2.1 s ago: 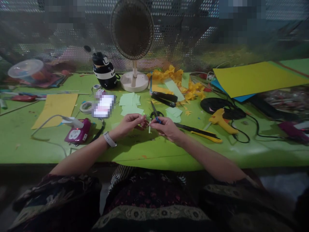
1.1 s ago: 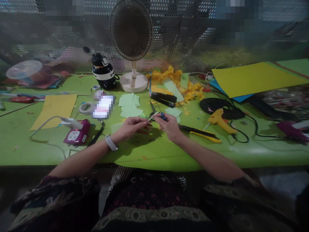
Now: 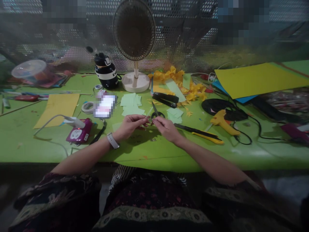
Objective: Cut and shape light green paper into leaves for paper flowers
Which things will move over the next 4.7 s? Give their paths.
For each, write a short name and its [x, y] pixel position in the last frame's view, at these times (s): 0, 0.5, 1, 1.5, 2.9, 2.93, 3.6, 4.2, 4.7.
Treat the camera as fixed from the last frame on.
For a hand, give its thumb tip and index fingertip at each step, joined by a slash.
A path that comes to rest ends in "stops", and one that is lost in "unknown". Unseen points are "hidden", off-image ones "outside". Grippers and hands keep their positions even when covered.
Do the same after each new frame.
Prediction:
right hand: [152, 121]/[153, 127] [151, 122]/[153, 128] [151, 123]/[152, 129] [149, 125]/[148, 123] [149, 126]/[148, 122] [149, 126]/[148, 123] [149, 126]/[149, 123] [151, 123]/[149, 122] [151, 123]/[150, 122]

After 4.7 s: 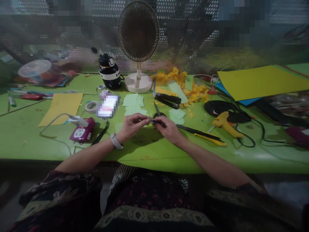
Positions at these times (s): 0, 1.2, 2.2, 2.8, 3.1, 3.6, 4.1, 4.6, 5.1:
left hand: [150, 121]/[148, 120] [144, 112]/[143, 112] [150, 126]/[152, 126] [143, 116]/[143, 116] [144, 119]/[144, 119] [150, 128]/[152, 123] [147, 128]/[153, 122] [148, 128]/[153, 124] [147, 129]/[150, 128]

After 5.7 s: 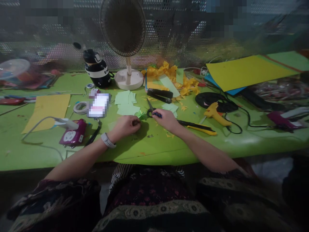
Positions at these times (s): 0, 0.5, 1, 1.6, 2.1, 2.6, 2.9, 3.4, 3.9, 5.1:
small blue-handled scissors: [156, 114] [159, 107] [156, 102] [153, 106] stops
light green paper leaf: [141, 116] [139, 115] [140, 115] [140, 115] [140, 115] [142, 112] [145, 113] [147, 113] [146, 111] [136, 107]
yellow hot glue gun: [215, 114] [215, 114] [215, 114] [214, 112] [215, 111] [194, 107] [167, 101] [156, 105] [159, 104] [151, 115]
left hand: [139, 124]/[139, 125] [138, 118]/[139, 118] [136, 121]/[138, 118] [137, 113]/[137, 114] [138, 113]/[136, 114] [139, 113]/[136, 113] [140, 116]/[140, 117] [145, 119]/[142, 113] [143, 116]/[139, 118] [137, 111]/[135, 113]
right hand: [153, 116]/[151, 115] [158, 110]/[156, 106] [156, 105]/[153, 100] [213, 119]/[216, 114] [213, 118]/[217, 112] unknown

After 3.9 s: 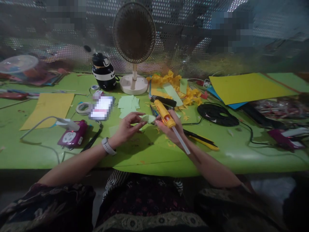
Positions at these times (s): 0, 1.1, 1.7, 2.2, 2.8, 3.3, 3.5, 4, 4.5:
light green paper leaf: [149, 119] [140, 113] [141, 113] [141, 113] [141, 114] [141, 114] [141, 113] [145, 116] [152, 122]
yellow hot glue gun: [165, 114] [157, 124] [157, 124] [157, 124] [157, 124] [158, 124] [157, 124] [173, 116] [180, 112]
left hand: [146, 123]/[142, 125] [141, 118]/[138, 119] [141, 118]/[138, 120] [141, 118]/[138, 120] [141, 118]/[138, 120] [141, 118]/[138, 121] [141, 118]/[138, 121] [143, 119]/[140, 121] [149, 125]/[145, 126]
right hand: [155, 121]/[161, 118] [148, 129]/[157, 129] [149, 129]/[159, 130] [149, 130]/[158, 130] [150, 130]/[160, 131] [149, 129]/[161, 131] [149, 130]/[161, 131] [159, 120]/[168, 121] [175, 119]/[179, 114]

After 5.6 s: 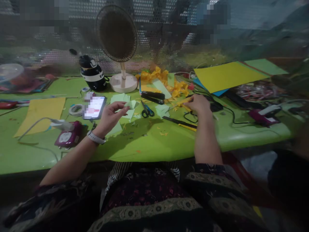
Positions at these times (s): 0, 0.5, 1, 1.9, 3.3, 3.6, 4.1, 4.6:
light green paper leaf: [131, 105] [129, 105] [131, 105] [135, 110] [134, 110] [133, 112] [135, 112] [136, 113]
left hand: [128, 108]/[127, 109] [127, 108]/[126, 109] [129, 108]/[129, 110] [135, 114]/[132, 114] [133, 113]/[131, 113] [134, 114]/[132, 113] [133, 114]/[132, 116] [133, 117]/[133, 117]

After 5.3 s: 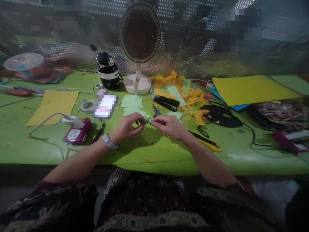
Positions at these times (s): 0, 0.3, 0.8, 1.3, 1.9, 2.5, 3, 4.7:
right hand: [150, 124]/[152, 127] [151, 124]/[152, 127] [150, 127]/[152, 126] [152, 123]/[153, 124] [152, 123]/[155, 125] [152, 123]/[155, 124] [159, 118]/[158, 116] [194, 94]/[191, 96]

